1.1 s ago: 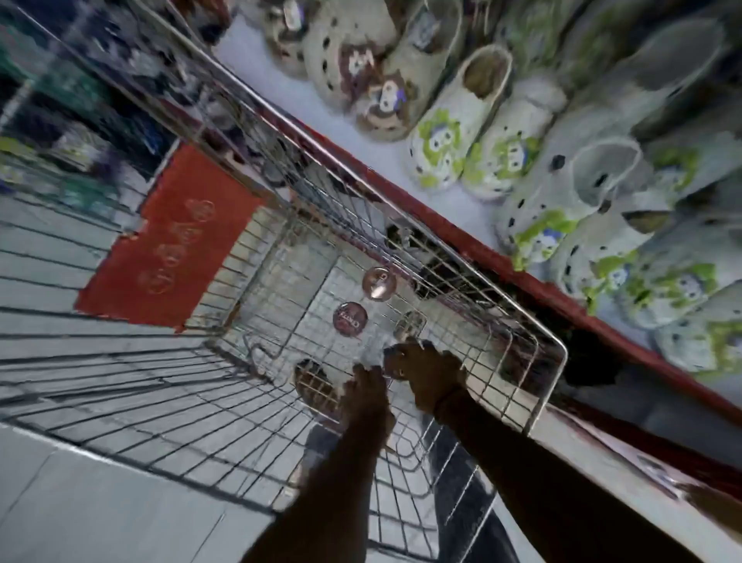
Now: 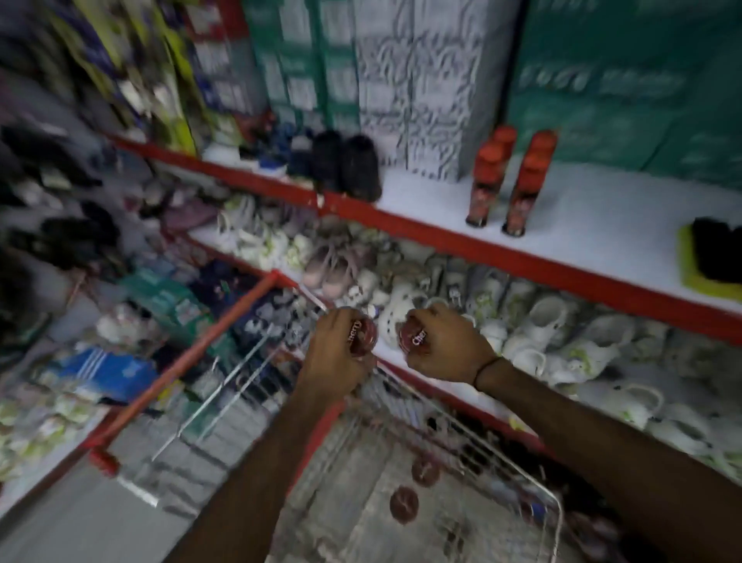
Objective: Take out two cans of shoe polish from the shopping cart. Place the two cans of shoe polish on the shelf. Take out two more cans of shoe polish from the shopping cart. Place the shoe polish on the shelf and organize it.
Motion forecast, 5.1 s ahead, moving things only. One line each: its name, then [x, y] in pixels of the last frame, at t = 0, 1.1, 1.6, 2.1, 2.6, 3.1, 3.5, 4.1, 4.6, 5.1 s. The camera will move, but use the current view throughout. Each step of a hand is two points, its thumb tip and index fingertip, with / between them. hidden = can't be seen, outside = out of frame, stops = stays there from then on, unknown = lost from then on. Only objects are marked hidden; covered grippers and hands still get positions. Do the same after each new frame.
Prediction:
round Cherry shoe polish tin: [361, 337] [607, 219] [602, 215] stops
round Cherry shoe polish tin: [414, 335] [634, 231] [644, 226] [644, 225] hidden hidden hidden [646, 227] stops
round Cherry shoe polish tin: [403, 504] [403, 504] [403, 504] [403, 504] [403, 504] [403, 504] [410, 502] [379, 416] [595, 245] [606, 239]
round Cherry shoe polish tin: [425, 470] [425, 470] [425, 470] [425, 470] [425, 470] [425, 470] [421, 450] [412, 403] [661, 239] [660, 250]
left hand: [373, 355]/[366, 319] [617, 234]/[625, 209] [596, 229]/[594, 189] [583, 229]/[597, 185] [571, 235]/[597, 206] [408, 465]/[406, 448] [414, 515]/[408, 485] [391, 435]/[383, 404] [615, 273]/[593, 231] [614, 256]/[590, 247]
right hand: [410, 351]/[413, 313] [631, 240]/[647, 225] [637, 226]/[671, 224] [634, 229]/[672, 226] [612, 234]/[630, 214] [449, 472]/[432, 442] [433, 477]/[422, 463] [407, 426]/[413, 385] [638, 259]/[657, 227] [647, 256]/[673, 248]

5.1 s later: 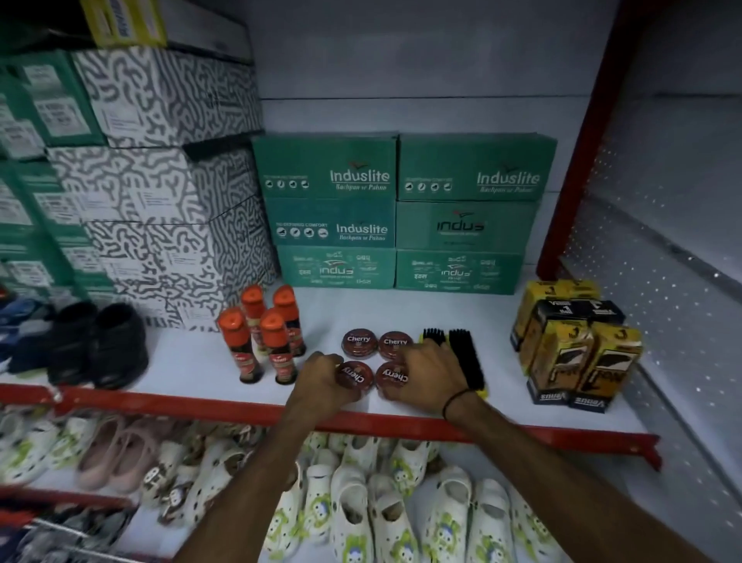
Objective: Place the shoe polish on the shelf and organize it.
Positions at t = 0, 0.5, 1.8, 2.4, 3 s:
yellow shoe brush with black bristles: [435, 345] [435, 345] [435, 345] [435, 345] [439, 361]
left hand: [361, 391]/[343, 387] [364, 386]/[348, 381] [353, 368]/[358, 350] [355, 365]/[357, 335] [434, 400]/[449, 358]
right hand: [383, 387]/[403, 371] [383, 383]/[403, 364] [398, 369]/[396, 349] [400, 364]/[398, 333] [474, 399]/[464, 358]

